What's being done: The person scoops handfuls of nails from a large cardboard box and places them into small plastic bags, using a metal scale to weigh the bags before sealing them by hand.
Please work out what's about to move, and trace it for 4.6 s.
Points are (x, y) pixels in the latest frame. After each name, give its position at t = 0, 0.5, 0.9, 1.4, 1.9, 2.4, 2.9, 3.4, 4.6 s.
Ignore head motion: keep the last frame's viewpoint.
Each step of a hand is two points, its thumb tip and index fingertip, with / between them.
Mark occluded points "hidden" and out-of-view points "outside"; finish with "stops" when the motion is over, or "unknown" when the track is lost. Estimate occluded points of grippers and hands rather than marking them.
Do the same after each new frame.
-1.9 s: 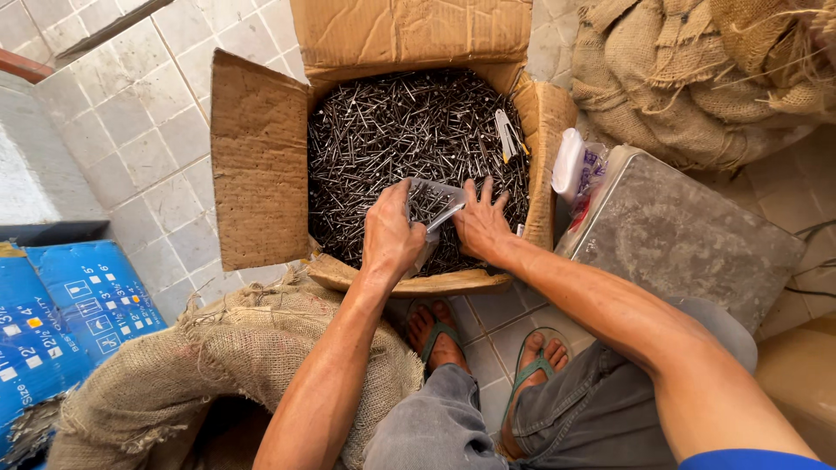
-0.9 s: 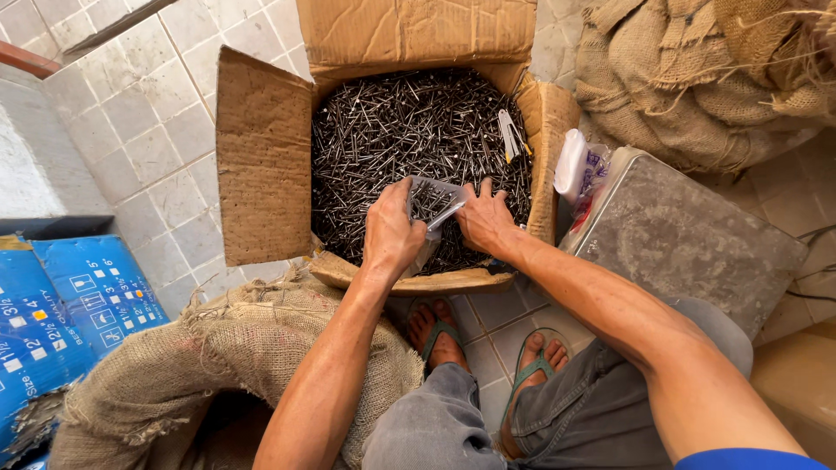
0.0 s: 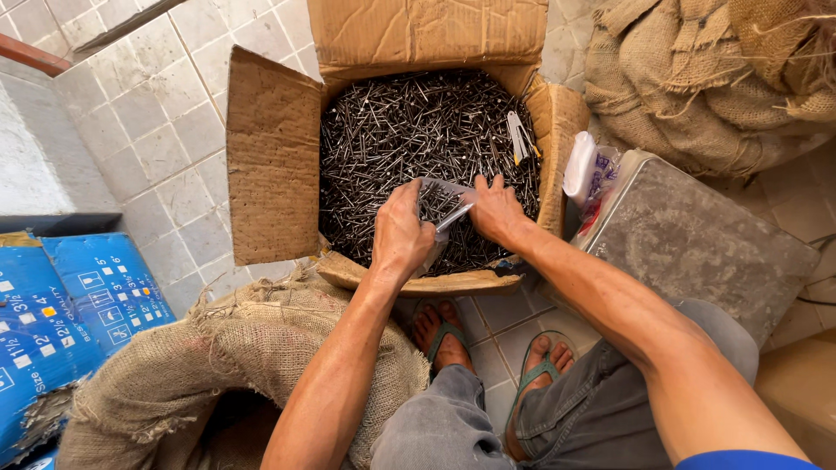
clear plastic bag of nails: (441, 209) (445, 207) (443, 203) (430, 227) (431, 222) (426, 231) (441, 216) (436, 224) (364, 200)
handful of dark nails: hidden (489, 183) (453, 146) (428, 201) hidden hidden hidden hidden hidden
left hand: (418, 237)/(418, 190) (419, 234)/(419, 188) (422, 231)/(420, 188) (421, 231)/(421, 189) (417, 231)/(420, 191) (401, 227)/(406, 211) (396, 218)/(399, 199) (476, 278)/(454, 199) (328, 211)/(332, 224)
right hand: (481, 211)/(472, 213) (499, 201)/(489, 184) (454, 175)/(462, 145) (438, 226)/(418, 208) (454, 222)/(436, 223) (443, 234)/(447, 238) (494, 214)/(482, 229) (479, 235)/(474, 239) (472, 199)/(474, 199)

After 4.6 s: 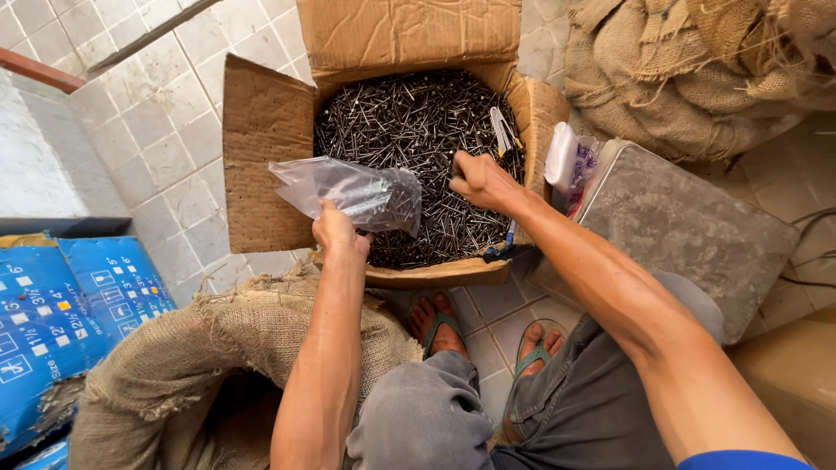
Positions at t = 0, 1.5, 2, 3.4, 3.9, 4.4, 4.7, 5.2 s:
clear plastic bag of nails: (355, 195) (358, 186) (487, 168) (689, 215) (703, 238) (700, 232) (708, 233) (561, 182)
left hand: (322, 206)/(326, 220) (330, 199)/(340, 205) (463, 180)/(474, 189) (676, 236)/(650, 213) (660, 234)/(608, 161) (664, 227)/(647, 234) (746, 268)/(720, 256) (567, 235)/(536, 222)
right hand: (457, 190)/(459, 190) (436, 202)/(433, 183) (466, 196)/(459, 184) (689, 237)/(724, 199) (732, 289)/(755, 279) (694, 273)/(725, 264) (705, 265)/(708, 255) (519, 225)/(513, 214)

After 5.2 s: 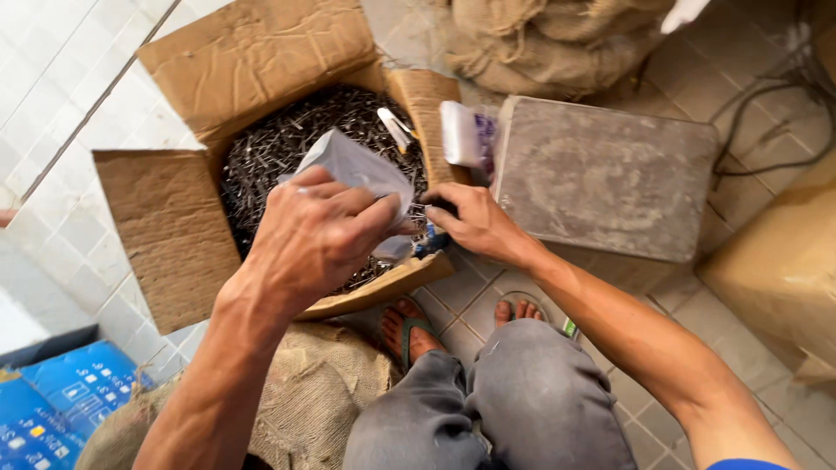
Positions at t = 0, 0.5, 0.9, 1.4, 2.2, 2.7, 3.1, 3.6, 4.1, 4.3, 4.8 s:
clear plastic bag of nails: (368, 185) (316, 220) (331, 231) (321, 235) (297, 247) (306, 244) (303, 241) (300, 244) (305, 241) (299, 241) (307, 238)
handful of dark nails: hidden hidden hidden (345, 170) (311, 239) hidden hidden hidden hidden hidden hidden
handful of dark nails: hidden hidden hidden hidden hidden hidden hidden hidden (321, 211) (323, 234) (327, 184)
left hand: (414, 230)/(385, 226) (351, 238)/(343, 231) (349, 270)/(350, 267) (320, 269)/(337, 264) (325, 276)/(333, 272) (325, 273)/(326, 271) (326, 263)/(326, 262) stops
right hand: (429, 218)/(423, 208) (389, 213)/(378, 200) (388, 220)/(389, 223) (360, 196)/(353, 182) (337, 233)/(327, 253) (398, 231)/(393, 225) (396, 221)/(385, 215) (378, 216)/(386, 218) (338, 217)/(336, 201) (335, 236)/(324, 237) (348, 184)/(343, 176)

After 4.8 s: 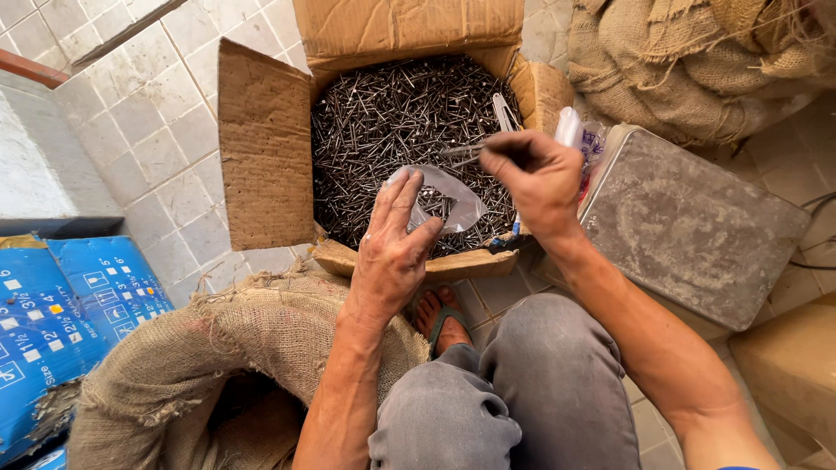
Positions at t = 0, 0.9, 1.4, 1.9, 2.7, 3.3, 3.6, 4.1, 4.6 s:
clear plastic bag of nails: (440, 201) (601, 137) (765, 200) (716, 225) (691, 219) (713, 162) (546, 129) (462, 203) (478, 188)
left hand: (444, 233)/(441, 230) (740, 238)/(755, 233) (789, 196)/(775, 199) (695, 207)/(682, 204) (670, 202)/(656, 201) (713, 215)/(718, 217) (525, 202)/(529, 202) (418, 216)/(428, 212) (427, 209)/(450, 208)
right hand: (483, 160)/(483, 150) (542, 239)/(538, 208) (775, 230)/(768, 220) (767, 246)/(780, 243) (749, 233)/(768, 233) (656, 215)/(654, 207) (578, 169)/(606, 126) (501, 212)/(517, 206) (517, 185)/(527, 181)

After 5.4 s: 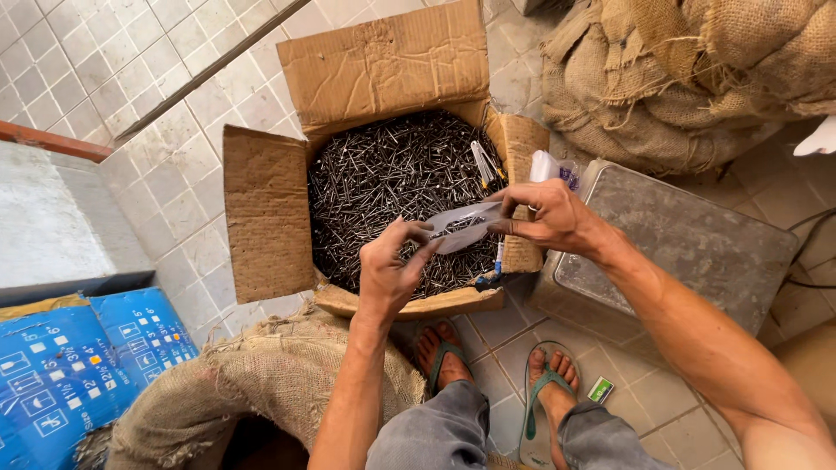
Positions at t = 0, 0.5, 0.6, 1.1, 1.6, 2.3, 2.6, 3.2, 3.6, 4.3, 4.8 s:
left hand: (442, 248)/(431, 250) (436, 229)/(441, 233) (433, 225)/(441, 230) (407, 224)/(400, 216) (438, 235)/(434, 232) (425, 235)/(420, 231) (425, 242)/(421, 225) (448, 241)/(447, 255) (442, 244)/(442, 250) (458, 250)/(447, 254) (453, 240)/(451, 262)
right hand: (493, 231)/(507, 230) (481, 239)/(484, 184) (479, 225)/(479, 215) (489, 202)/(480, 206) (481, 219)/(485, 215) (471, 249)/(468, 227) (472, 237)/(471, 235) (470, 224)/(466, 226) (475, 260)/(473, 247) (471, 236)/(481, 241) (469, 257)/(461, 238)

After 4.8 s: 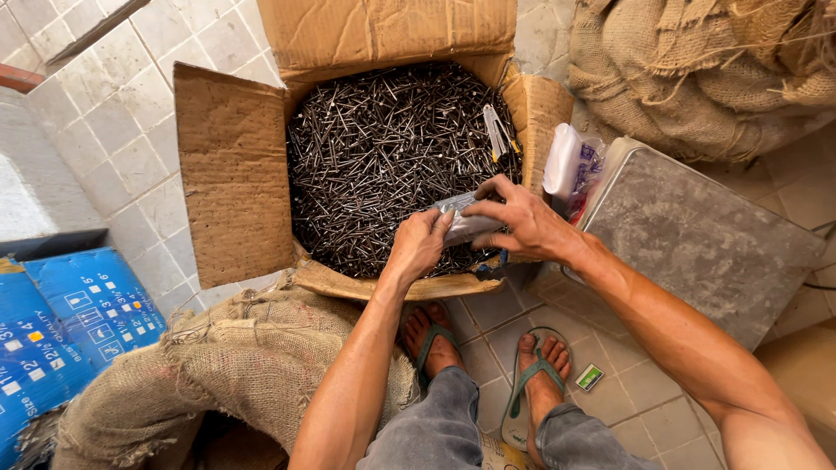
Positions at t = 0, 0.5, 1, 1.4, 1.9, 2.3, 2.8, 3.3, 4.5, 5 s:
clear plastic bag of nails: (466, 218) (459, 220) (470, 211) (467, 210) (471, 210) (460, 211) (459, 210) (471, 210) (440, 216) (441, 213)
small white and yellow stapler: (496, 132) (496, 132) (496, 132) (496, 132) (486, 129) (489, 187) (479, 211) (485, 211) (449, 220) (451, 213)
left hand: (456, 221)/(450, 245) (449, 217)/(434, 254) (473, 238)/(465, 217) (474, 231)/(463, 230) (469, 226)/(459, 230) (465, 224)/(458, 227) (465, 223)/(459, 226) (483, 241)/(471, 211) (432, 239)/(430, 232) (432, 242)/(430, 228)
right hand: (473, 244)/(466, 220) (479, 231)/(483, 225) (483, 221)/(502, 215) (491, 217)/(518, 205) (493, 145)/(497, 126) (488, 207)/(477, 194) (487, 225)/(476, 210) (486, 225)/(478, 206) (444, 237)/(440, 217) (447, 235)/(445, 212)

